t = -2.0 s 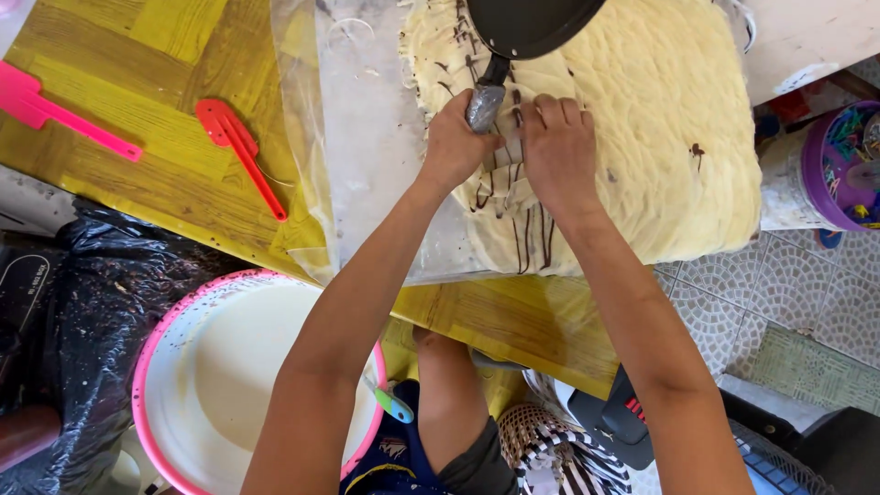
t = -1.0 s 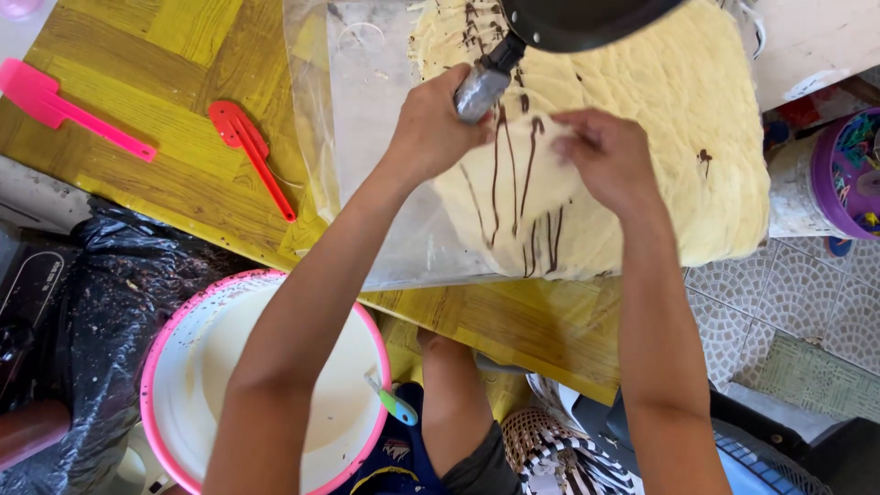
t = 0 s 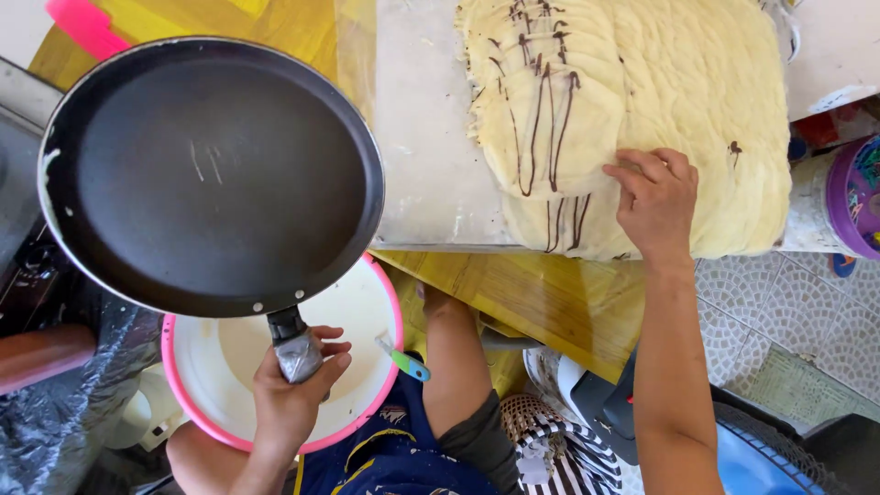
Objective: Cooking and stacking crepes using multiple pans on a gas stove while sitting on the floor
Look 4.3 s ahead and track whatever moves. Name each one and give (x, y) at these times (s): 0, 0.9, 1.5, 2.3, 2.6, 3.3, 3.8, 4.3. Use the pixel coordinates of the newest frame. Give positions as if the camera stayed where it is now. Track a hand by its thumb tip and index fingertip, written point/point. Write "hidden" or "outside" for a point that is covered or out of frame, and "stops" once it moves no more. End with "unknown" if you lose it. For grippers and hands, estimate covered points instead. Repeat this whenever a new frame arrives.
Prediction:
black frying pan with wrapped handle: (210, 176) outside (380, 348) outside outside (268, 360) (302, 331) (266, 335)
chocolate-striped crepe: (545, 121) (586, 147) stops
purple squeeze bottle with green cap: hidden (128, 305) (409, 370) (113, 375) (68, 375) (76, 359) stops
ladle with green handle: (401, 359) (401, 359) (401, 359) (401, 359) (401, 359) (398, 350) (403, 403) (316, 447)
left hand: (343, 361)/(326, 341) outside (400, 457)/(398, 444) outside outside (311, 456)/outside (309, 424)/(298, 444) (290, 415)/(303, 433)
right hand: (622, 175)/(607, 171) (122, 330)/(129, 264) (435, 395)/(426, 339) (142, 398)/(96, 356) (115, 408)/(78, 326) (459, 286)/(456, 282) (503, 344)/(496, 317) (463, 368)/(439, 355)

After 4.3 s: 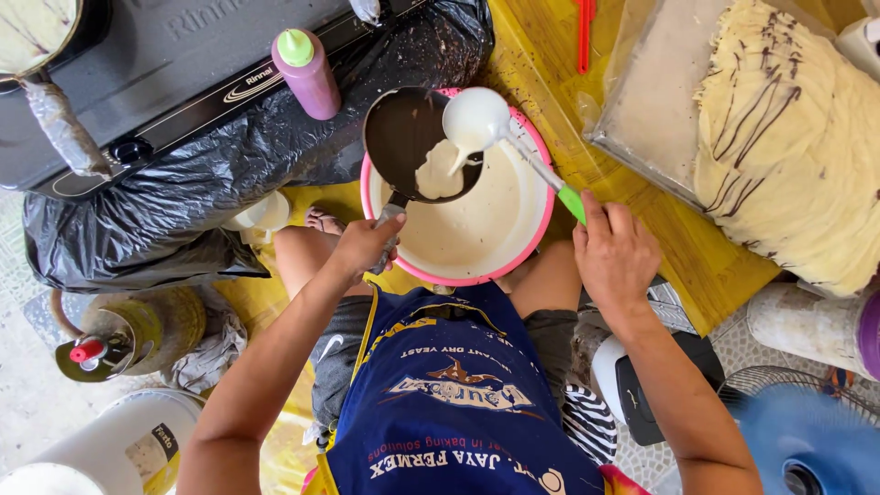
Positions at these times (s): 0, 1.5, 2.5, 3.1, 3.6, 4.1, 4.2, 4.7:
black frying pan with wrapped handle: (421, 144) (512, 185) (442, 140) (440, 159) (450, 179) outside outside (39, 37)
black frying pan with wrapped handle: (33, 33) (33, 33) (33, 33) (33, 33) (33, 33) outside outside (589, 148)
chocolate-striped crepe: (30, 30) (30, 30) (30, 30) (30, 30) (30, 30) outside outside (589, 146)
ladle with green handle: (529, 157) (564, 191) (512, 239) (513, 242) (516, 251) (519, 263) stops
left hand: (400, 217)/(394, 242) (458, 287)/(447, 288) (404, 241)/(370, 237) (404, 246)/(393, 268) (432, 291)/(436, 288) (152, 104)/(180, 122) (111, 92)/(144, 116) (36, 167)/(56, 154)
right hand: (585, 219)/(583, 192) (609, 248)/(612, 223) (538, 269)/(542, 253) (523, 259)/(530, 255) (63, 107)/(67, 128) outside (256, 23)/(215, 4) (631, 291)/(594, 255)

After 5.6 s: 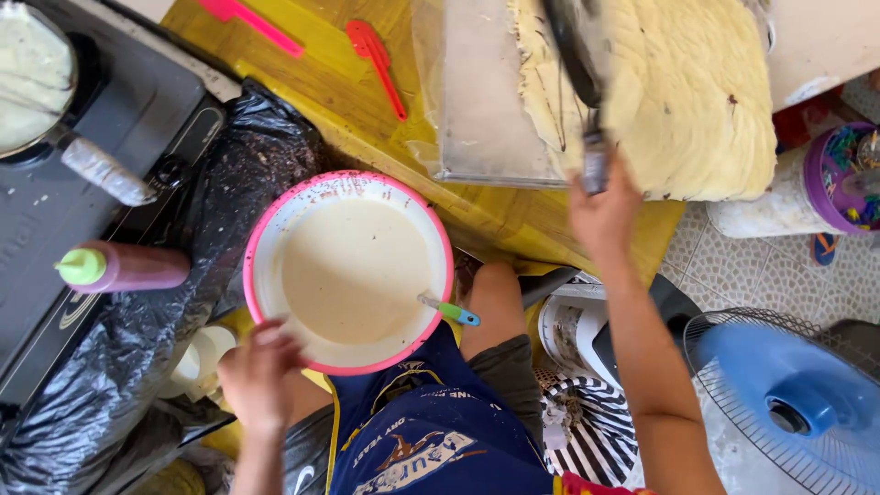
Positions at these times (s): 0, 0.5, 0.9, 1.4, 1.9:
black frying pan with wrapped handle: (575, 48) outside (150, 327) (412, 260) (391, 252)
chocolate-striped crepe: (564, 83) (604, 84) stops
purple squeeze bottle with green cap: (126, 268) (126, 268) (159, 214) (430, 264) (449, 271)
left hand: (275, 343)/(281, 321) (243, 446)/(232, 441) (258, 428)/(266, 441) (409, 362)/(403, 381) (389, 361)/(389, 378)
right hand: (569, 183)/(590, 164) (265, 274)/(273, 239) (207, 212)/(196, 151) (467, 281)/(464, 239) (464, 279)/(476, 233)

